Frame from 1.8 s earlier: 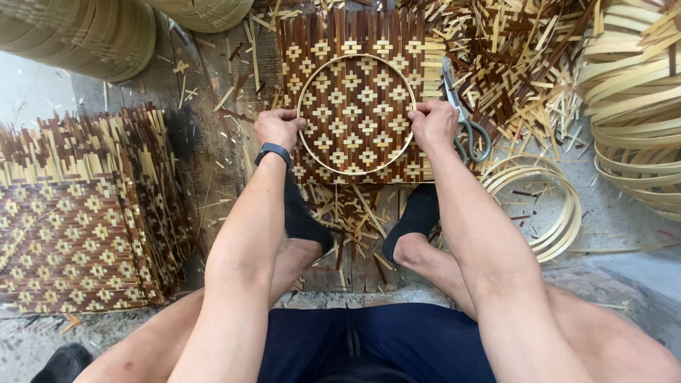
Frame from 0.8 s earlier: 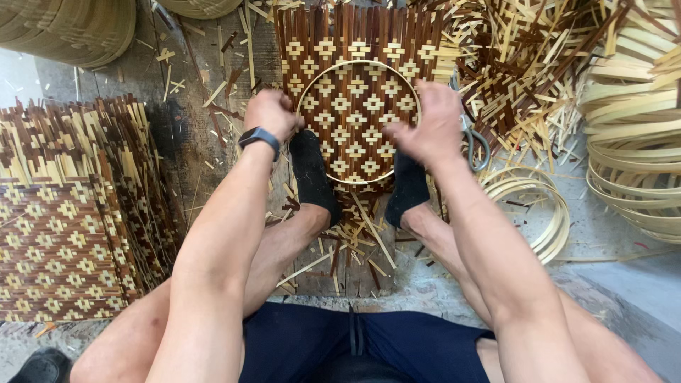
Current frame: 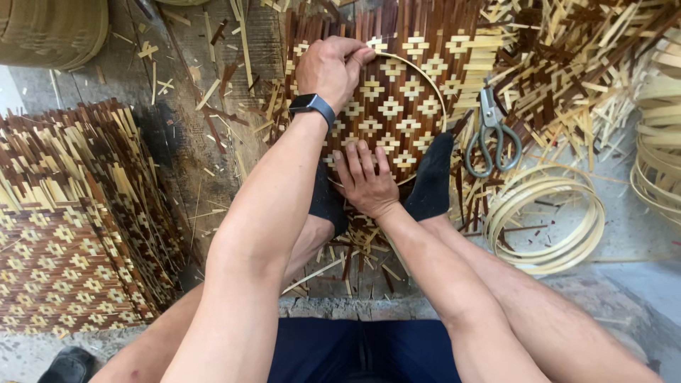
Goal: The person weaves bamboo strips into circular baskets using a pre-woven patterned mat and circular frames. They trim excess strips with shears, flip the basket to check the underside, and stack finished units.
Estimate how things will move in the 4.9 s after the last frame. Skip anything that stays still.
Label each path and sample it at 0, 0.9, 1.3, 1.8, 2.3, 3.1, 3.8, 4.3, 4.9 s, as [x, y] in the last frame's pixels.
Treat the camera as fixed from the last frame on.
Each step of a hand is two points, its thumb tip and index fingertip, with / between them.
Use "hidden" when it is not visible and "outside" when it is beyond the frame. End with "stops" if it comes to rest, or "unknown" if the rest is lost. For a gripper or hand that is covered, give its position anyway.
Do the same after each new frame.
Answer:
thin bamboo hoop: [381, 120] [375, 130] [373, 124] [373, 130] [370, 138] [377, 126] [378, 139] [387, 142] [384, 118]
brown and cream woven mat: [381, 112] [376, 127] [373, 124] [374, 130] [370, 140] [372, 133] [373, 145] [387, 142] [384, 118]
left hand: [369, 51]/[363, 49] [378, 54]/[369, 57] [373, 47]/[365, 49] [372, 53]/[365, 53] [364, 60]/[345, 41] [310, 111]/[304, 117] [310, 113]/[305, 119] [297, 151]/[289, 147] [288, 111]/[298, 104]
right hand: [336, 176]/[336, 149] [397, 56]/[396, 61] [418, 66]/[416, 76] [423, 68]/[413, 95] [370, 43]/[371, 55] [327, 67]/[335, 56] [325, 85]/[350, 70] [573, 244]/[595, 227] [452, 129]/[451, 127]

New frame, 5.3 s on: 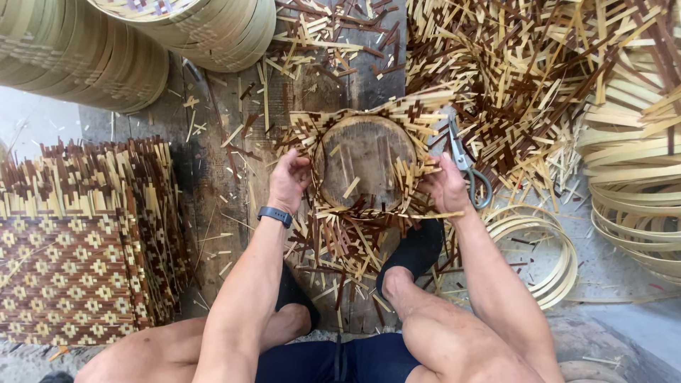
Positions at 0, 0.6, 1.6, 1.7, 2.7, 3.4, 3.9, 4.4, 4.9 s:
thin bamboo hoop: [366, 165] [371, 164] [367, 156] [374, 155] [365, 164] [369, 150] [375, 152] [378, 153] [380, 154]
brown and cream woven mat: [366, 165] [369, 164] [365, 154] [373, 152] [363, 162] [367, 150] [374, 152] stops
round wooden mold: [366, 163] [371, 164] [367, 156] [376, 155] [367, 165] [371, 151] [376, 151] [378, 151] [381, 154]
grey-handled shears: [466, 165] [466, 165] [466, 165] [455, 150] [455, 171] [444, 222] [436, 183] [442, 170] [441, 161]
left hand: [293, 149]/[302, 159] [294, 162]/[287, 159] [355, 164]/[345, 122] [365, 189]/[376, 134] [373, 192]/[359, 140] [397, 160]/[342, 135] [395, 164]/[342, 136] [396, 169]/[347, 133] [395, 175]/[351, 132]
right hand: [446, 150]/[425, 151] [341, 184]/[385, 128] [377, 167]/[384, 132] [457, 141]/[461, 132] [431, 191]/[437, 181] [436, 227]/[463, 220] [441, 193]/[459, 191] [449, 177]/[469, 174] [450, 170]/[468, 164]

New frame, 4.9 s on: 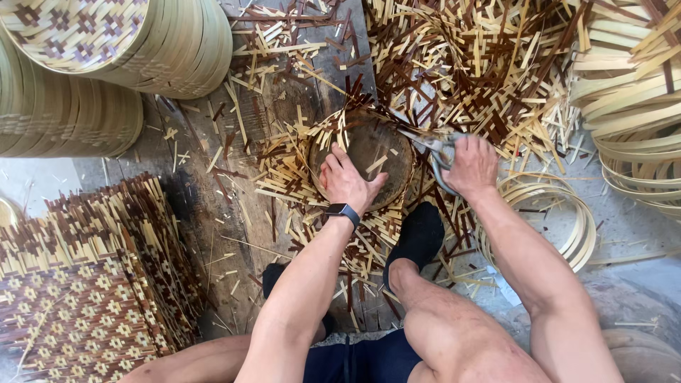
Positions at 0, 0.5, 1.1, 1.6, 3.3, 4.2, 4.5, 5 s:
thin bamboo hoop: [362, 161] [365, 168] [359, 174] [356, 172] [349, 179] stops
brown and cream woven mat: [360, 161] [362, 168] [357, 172] [355, 170] [349, 176] stops
round wooden mold: [364, 160] [367, 168] [362, 174] [356, 170] [349, 176] stops
grey-handled shears: [438, 149] [421, 139] [411, 139] [405, 142] [423, 154] [416, 149] [400, 137] [405, 152]
left hand: [383, 177]/[330, 144] [376, 189]/[337, 144] [360, 203]/[341, 141] [380, 195]/[326, 153] [368, 210]/[364, 159] [356, 207]/[362, 171] [379, 198]/[325, 163] [380, 192]/[325, 159]
right hand: [442, 160]/[462, 149] [430, 153]/[452, 134] [433, 147]/[441, 136] [424, 151]/[438, 137] [451, 139]/[454, 135] [428, 150]/[442, 142] [409, 141]/[427, 133] [433, 153]/[438, 146]

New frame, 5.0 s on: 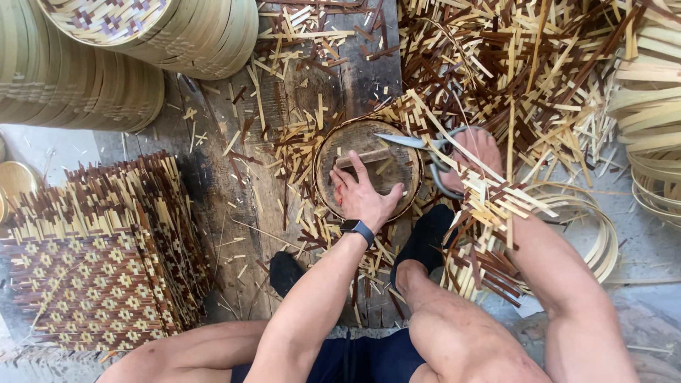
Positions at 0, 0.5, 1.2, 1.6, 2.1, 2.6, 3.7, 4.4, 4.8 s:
thin bamboo hoop: [367, 169] [370, 168] [373, 176] [370, 175] [367, 179] [368, 184] [348, 170] [350, 168] [362, 177]
round wooden mold: [367, 168] [370, 168] [373, 176] [370, 175] [367, 179] [368, 184] [348, 170] [350, 168] [364, 177]
grey-handled shears: [430, 147] [424, 135] [448, 149] [438, 146] [425, 143] [416, 142] [530, 152] [466, 123] [466, 136]
long pale bamboo strip: hidden [484, 154] [427, 154] [427, 154] [427, 154] [427, 154] [427, 154] [427, 154] [422, 112]
left hand: [401, 186]/[348, 148] [402, 190]/[351, 147] [382, 217]/[375, 150] [372, 221]/[381, 156] [360, 225]/[385, 163] [349, 226]/[391, 175] [375, 198]/[329, 145] [344, 118]/[332, 100] [384, 132]/[381, 127]
right hand: [459, 150]/[465, 143] [455, 124]/[456, 124] [471, 160]/[481, 147] [455, 150]/[463, 148] [452, 161]/[464, 142] [446, 145]/[460, 141] [547, 154]/[553, 147] [462, 158]/[476, 148] [407, 174]/[413, 174]

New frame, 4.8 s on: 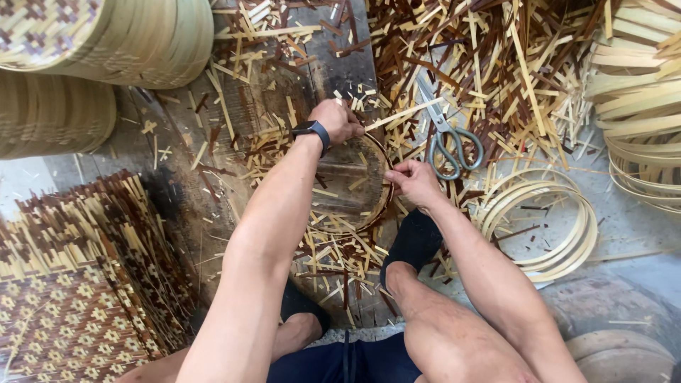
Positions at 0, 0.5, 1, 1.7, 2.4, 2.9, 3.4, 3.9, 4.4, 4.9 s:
thin bamboo hoop: [340, 179] [338, 179] [340, 180] [347, 155] [342, 160] [331, 140] [274, 145] [341, 163] [326, 96] outside
brown and cream woven mat: hidden hidden hidden hidden hidden [331, 140] [274, 145] [344, 163] [326, 96] outside
round wooden mold: [343, 179] [339, 180] [337, 183] [343, 161] [339, 179] [431, 203] [360, 186] [346, 191] [332, 196] [332, 196]
long pale bamboo strip: [399, 115] [370, 108] [344, 120] [344, 99] stops
left hand: [361, 131]/[357, 125] [332, 126]/[327, 127] [295, 153]/[288, 151] [312, 199]/[317, 206] [310, 193]/[305, 196] [272, 167]/[272, 155] [185, 160]/[199, 155] [336, 182]/[317, 161] [279, 175]/[296, 164] [72, 51]/[78, 36]
right hand: [386, 173]/[392, 172] [384, 182]/[394, 182] [384, 194]/[392, 193] [391, 181]/[394, 181] [351, 217]/[376, 141] [446, 209]/[452, 143] [407, 172]/[385, 166] [412, 215]/[412, 211] stops

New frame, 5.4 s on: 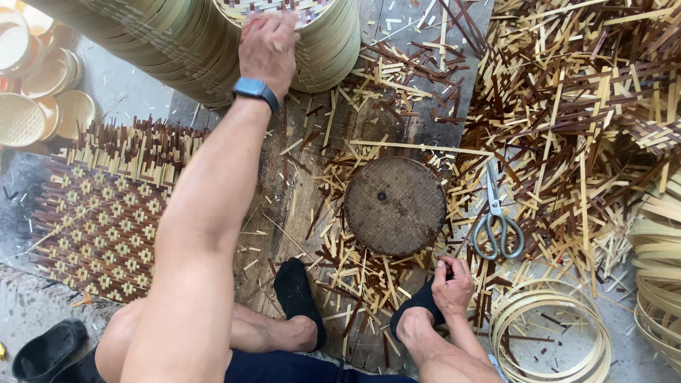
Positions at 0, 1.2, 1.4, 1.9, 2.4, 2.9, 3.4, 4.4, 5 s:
thin bamboo hoop: [275, 6] outside hidden hidden hidden hidden hidden hidden hidden
brown and cream woven mat: [275, 6] outside hidden hidden hidden hidden hidden hidden hidden
round wooden mold: [395, 205] [407, 207] [420, 215] outside outside outside outside [433, 192] [416, 181]
brown and cream woven mat: [104, 221] [104, 221] [104, 221] [104, 221] [104, 221] [104, 221] [104, 221] [120, 220] [109, 219]
left hand: [292, 33]/[290, 14] [330, 113]/[312, 95] [264, 218]/[267, 186] [206, 348]/[210, 342] [196, 373]/[194, 353] [218, 354]/[216, 335] [221, 364]/[219, 345] [195, 246]/[159, 233] [146, 243]/[142, 241]
right hand: [441, 262]/[441, 259] [426, 249]/[423, 250] [449, 249]/[441, 248] outside outside outside outside [462, 232]/[459, 218] [443, 234]/[432, 234]

